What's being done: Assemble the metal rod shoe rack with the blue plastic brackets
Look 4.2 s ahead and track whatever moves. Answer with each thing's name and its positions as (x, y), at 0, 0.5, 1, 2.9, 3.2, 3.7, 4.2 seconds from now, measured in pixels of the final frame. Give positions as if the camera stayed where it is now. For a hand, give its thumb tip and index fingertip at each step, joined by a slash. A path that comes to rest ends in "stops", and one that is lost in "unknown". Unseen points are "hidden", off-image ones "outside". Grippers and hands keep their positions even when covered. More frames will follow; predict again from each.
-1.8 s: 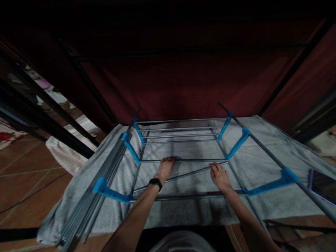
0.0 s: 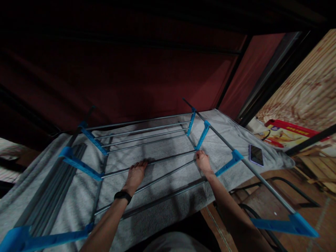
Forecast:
gray metal rod: (156, 181) (157, 180) (156, 179) (112, 192) stops
left hand: (141, 169)/(148, 163) (141, 169)/(147, 164) (142, 168)/(149, 163) (151, 168)/(154, 166) (168, 161)/(172, 159) (186, 156)/(189, 154) (194, 154)/(196, 153)

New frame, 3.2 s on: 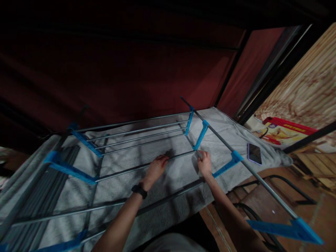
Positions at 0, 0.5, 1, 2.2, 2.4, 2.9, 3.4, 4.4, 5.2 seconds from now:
left hand: (166, 162)/(170, 160) (184, 157)/(187, 154) (193, 154)/(194, 152) (192, 152)/(193, 152) (191, 152)/(192, 153) (191, 152)/(192, 153) (187, 156)/(188, 152) (150, 169)/(155, 167) (151, 167)/(155, 164)
right hand: (199, 158)/(197, 153) (197, 153)/(196, 150) (197, 154)/(194, 151) (196, 153)/(193, 151) (195, 154)/(192, 151) (194, 153)/(192, 151) (194, 155)/(192, 152) (197, 156)/(197, 156) (198, 154)/(196, 152)

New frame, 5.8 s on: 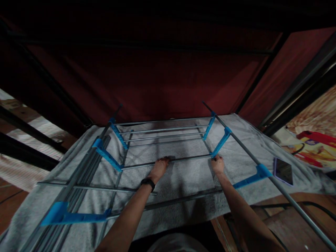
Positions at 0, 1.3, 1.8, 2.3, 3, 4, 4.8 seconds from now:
left hand: (167, 164)/(170, 162) (174, 199)/(182, 188) (169, 229)/(177, 213) (161, 229)/(176, 208) (164, 227)/(177, 207) stops

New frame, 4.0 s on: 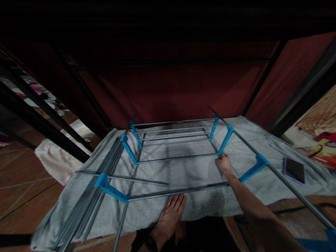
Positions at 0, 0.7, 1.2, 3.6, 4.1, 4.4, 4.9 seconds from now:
right hand: (220, 161)/(219, 157) (220, 161)/(218, 157) (220, 161)/(219, 157) (168, 146)/(164, 144) (160, 147)/(159, 147) stops

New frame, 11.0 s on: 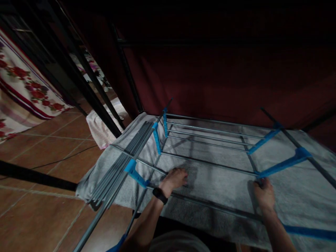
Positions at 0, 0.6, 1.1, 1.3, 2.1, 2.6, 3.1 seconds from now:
gray metal rod: (147, 164) (158, 168) (177, 171) (173, 169) (186, 162) (191, 158) (195, 157)
left hand: (186, 181)/(188, 179) (192, 182)/(195, 182) (209, 186)/(215, 187) (201, 182)/(208, 183) (223, 168)/(232, 165) (236, 167)/(242, 164) (239, 166)/(244, 164)

